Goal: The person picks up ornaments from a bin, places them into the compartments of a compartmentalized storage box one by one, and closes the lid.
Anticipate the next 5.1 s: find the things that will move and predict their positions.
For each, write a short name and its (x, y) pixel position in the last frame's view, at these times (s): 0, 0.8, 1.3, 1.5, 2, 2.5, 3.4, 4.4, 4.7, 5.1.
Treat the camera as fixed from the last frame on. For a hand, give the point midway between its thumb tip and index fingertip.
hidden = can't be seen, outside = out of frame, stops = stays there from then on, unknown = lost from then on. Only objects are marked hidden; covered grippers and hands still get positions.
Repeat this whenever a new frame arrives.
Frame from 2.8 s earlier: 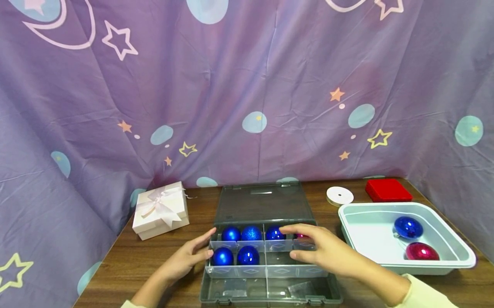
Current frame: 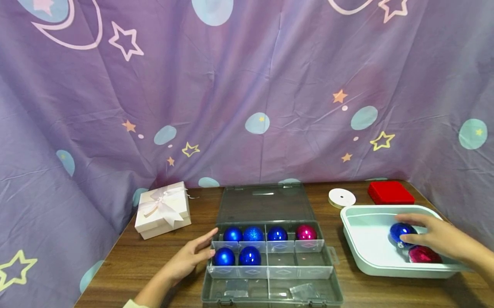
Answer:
shiny blue ball ornament: (402, 234) (397, 237) (396, 235) (394, 234) (384, 231) (371, 229) (321, 233) (286, 246) (286, 248) (284, 252)
right hand: (399, 226) (389, 232) (387, 230) (386, 228) (379, 225) (366, 223) (317, 227) (284, 242) (284, 245) (283, 248)

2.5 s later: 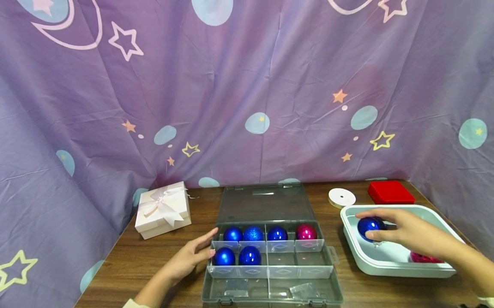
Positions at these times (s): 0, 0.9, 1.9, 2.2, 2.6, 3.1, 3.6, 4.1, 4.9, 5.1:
shiny blue ball ornament: (371, 228) (321, 233) (285, 245) (286, 247) (284, 251) (284, 255) stops
right hand: (366, 223) (317, 226) (284, 242) (284, 244) (283, 247) (284, 248) (288, 243) (301, 236) (345, 229) (355, 229)

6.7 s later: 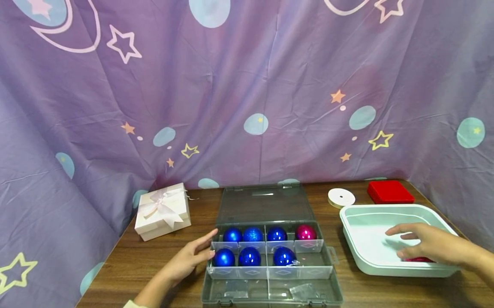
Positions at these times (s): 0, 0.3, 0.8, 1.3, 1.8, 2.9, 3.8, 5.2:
shiny magenta ball ornament: (420, 258) (415, 254) (408, 251) (402, 243) (390, 236) (333, 239) (311, 252) (303, 248)
right hand: (395, 239) (398, 244) (395, 242) (391, 233) (382, 227) (328, 232) (306, 247) (309, 213)

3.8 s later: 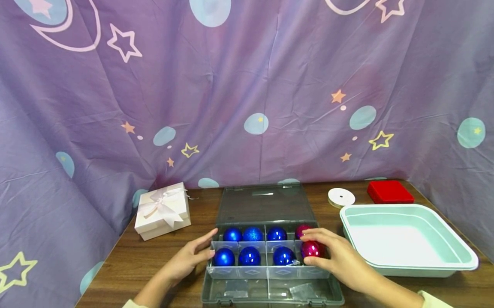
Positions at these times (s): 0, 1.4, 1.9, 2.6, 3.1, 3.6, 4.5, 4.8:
gray compartment storage box with hinged lid: (268, 253) (268, 253) (268, 253) (268, 252) (268, 251) (268, 248) (264, 235) (264, 236)
left hand: (224, 237) (224, 233) (223, 214) (228, 214) (227, 213) (225, 208) (218, 193) (214, 194)
right hand: (306, 246) (309, 213) (311, 203) (307, 213) (309, 210) (309, 202) (313, 184) (316, 186)

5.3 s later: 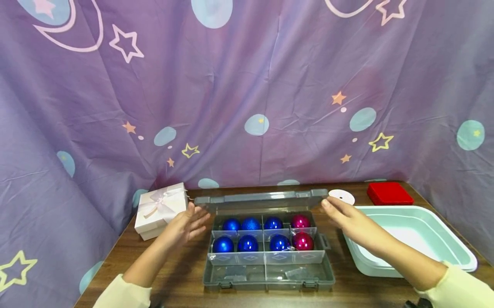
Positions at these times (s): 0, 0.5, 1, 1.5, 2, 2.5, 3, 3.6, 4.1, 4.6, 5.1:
left hand: (206, 201) (217, 226) (221, 243) (223, 245) (222, 245) (234, 257) (237, 260) stops
right hand: (328, 199) (327, 228) (324, 242) (322, 246) (316, 250) (310, 259) (303, 263) (305, 265) (301, 259) (298, 263) (288, 269)

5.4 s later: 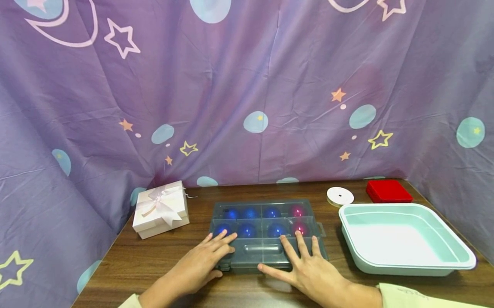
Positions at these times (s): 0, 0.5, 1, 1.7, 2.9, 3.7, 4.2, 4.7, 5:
right hand: (287, 268) (290, 268) (288, 269) (295, 259) (305, 251) (293, 257) (287, 261) (285, 270) (283, 273)

